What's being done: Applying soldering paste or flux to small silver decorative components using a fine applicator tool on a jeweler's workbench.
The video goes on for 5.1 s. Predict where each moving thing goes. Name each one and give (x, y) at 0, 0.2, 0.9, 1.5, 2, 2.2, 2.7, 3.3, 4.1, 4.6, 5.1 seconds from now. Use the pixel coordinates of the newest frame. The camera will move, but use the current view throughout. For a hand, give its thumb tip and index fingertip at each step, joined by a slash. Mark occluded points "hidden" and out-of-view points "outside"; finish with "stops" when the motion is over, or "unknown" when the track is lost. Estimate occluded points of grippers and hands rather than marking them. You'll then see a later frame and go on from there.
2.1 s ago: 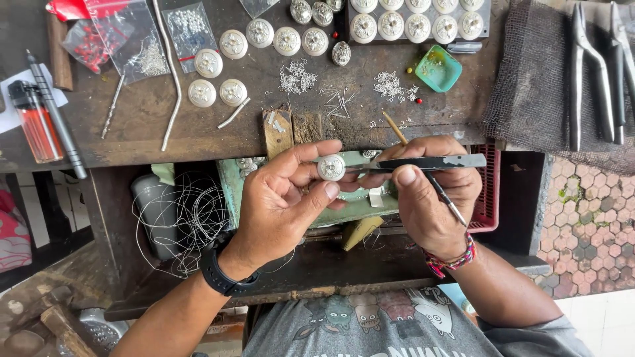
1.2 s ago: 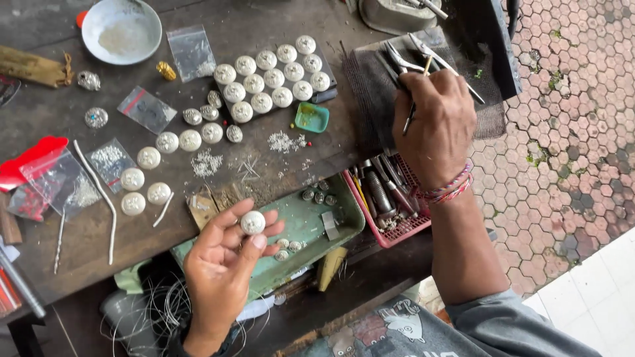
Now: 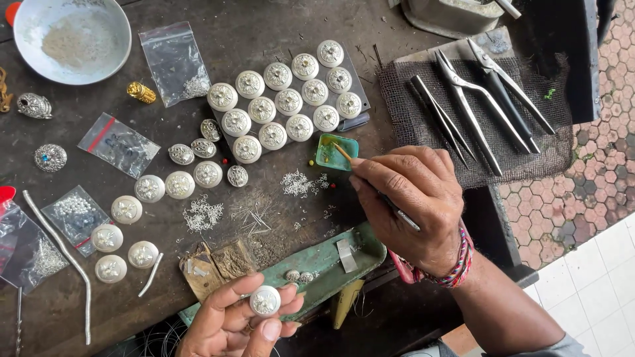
round ornate silver dome: (265, 300) (266, 301) (267, 302) (268, 303) (263, 312) (246, 316) (240, 317) stops
fine yellow and black applicator brush: (377, 187) (375, 186) (379, 187) (380, 190) (413, 256) (361, 343) outside outside outside stops
left hand: (275, 320)/(264, 279) (275, 320)/(264, 279) (276, 324)/(265, 279) (280, 325)/(266, 281) (283, 332)/(265, 291) (259, 337)/(246, 291) (247, 338)/(236, 293) (252, 338)/(241, 293) (248, 339)/(241, 292) stops
right hand: (355, 171)/(355, 169) (353, 173)/(353, 168) (358, 173)/(358, 168) (361, 171)/(358, 172) (388, 247)/(396, 238) (345, 342)/(334, 321) outside/(284, 347) (282, 355)/(279, 342) outside/(280, 350) outside/(279, 353) outside/(280, 355)

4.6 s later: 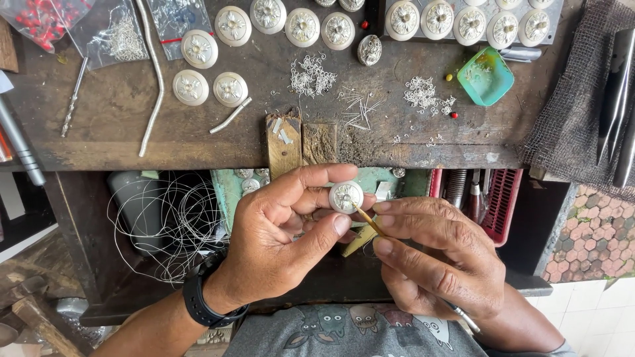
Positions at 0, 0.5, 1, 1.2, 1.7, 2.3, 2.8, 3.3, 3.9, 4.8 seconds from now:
round ornate silver dome: (346, 197) (345, 197) (344, 196) (344, 196) (345, 197) (366, 202) (365, 201) (363, 192) stops
dark metal tweezers: (617, 97) (617, 97) (617, 97) (617, 97) (617, 97) (617, 97) outside (529, 169) (508, 153) (502, 149)
fine yellow and black applicator brush: (417, 269) (414, 269) (417, 271) (416, 270) (421, 278) outside outside (559, 155) (536, 140) (533, 140)
left hand: (346, 220)/(354, 173) (345, 221)/(351, 172) (346, 220)/(351, 173) (346, 220)/(351, 173) (348, 220)/(353, 175) (373, 230)/(370, 179) (372, 229)/(369, 179) (370, 211)/(364, 171) stops
right hand: (385, 262)/(382, 246) (382, 257)/(379, 248) (383, 257)/(381, 250) (382, 257)/(377, 249) (383, 258)/(381, 260) outside outside (508, 138)/(539, 134) (509, 127)/(515, 120) (505, 124)/(512, 119)

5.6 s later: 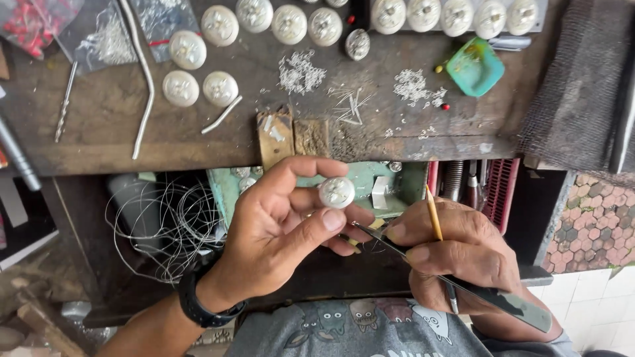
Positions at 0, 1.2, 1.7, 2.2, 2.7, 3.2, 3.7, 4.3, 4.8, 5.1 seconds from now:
dark metal tweezers: (451, 277) (433, 274) (451, 280) (435, 280) (432, 279) (437, 271) (434, 271) (434, 264) (439, 266) (438, 269)
fine yellow and black applicator brush: (442, 249) (414, 247) (438, 250) (425, 251) (422, 252) (428, 245) stops
left hand: (338, 217)/(344, 176) (336, 222)/(328, 174) (339, 223)/(331, 180) (343, 229)/(332, 188) (345, 230)/(334, 188) (341, 227)/(338, 183) stops
right hand: (414, 262)/(421, 258) (389, 268)/(399, 259) (415, 257)/(424, 251) (397, 253)/(388, 230) (394, 259)/(403, 246) (404, 249)/(391, 241) (397, 253)/(401, 248) (400, 248)/(400, 238) (406, 249)/(410, 243) (400, 252)/(402, 250)

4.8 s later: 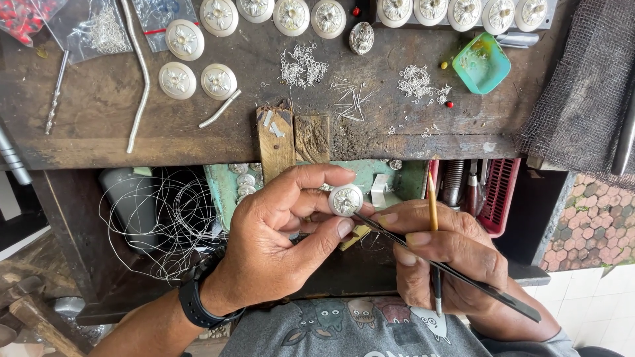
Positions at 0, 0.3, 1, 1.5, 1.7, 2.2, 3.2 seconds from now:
dark metal tweezers: (446, 267) (444, 269) (455, 254) (449, 230) (449, 226) (451, 211) outside
fine yellow and black applicator brush: (435, 244) (432, 246) (442, 237) (436, 226) (436, 224) (442, 217) outside
left hand: (347, 226)/(349, 180) (346, 225)/(348, 179) (347, 223)/(348, 176) (344, 223)/(344, 179) (344, 223)/(344, 179) (346, 221)/(339, 175) (365, 235)/(354, 194)
right hand: (414, 250)/(418, 243) (408, 252)/(410, 250) (418, 247)/(424, 239) (410, 227)/(416, 221) (410, 226)/(424, 212) (421, 218)/(431, 203) (626, 211)/(619, 188)

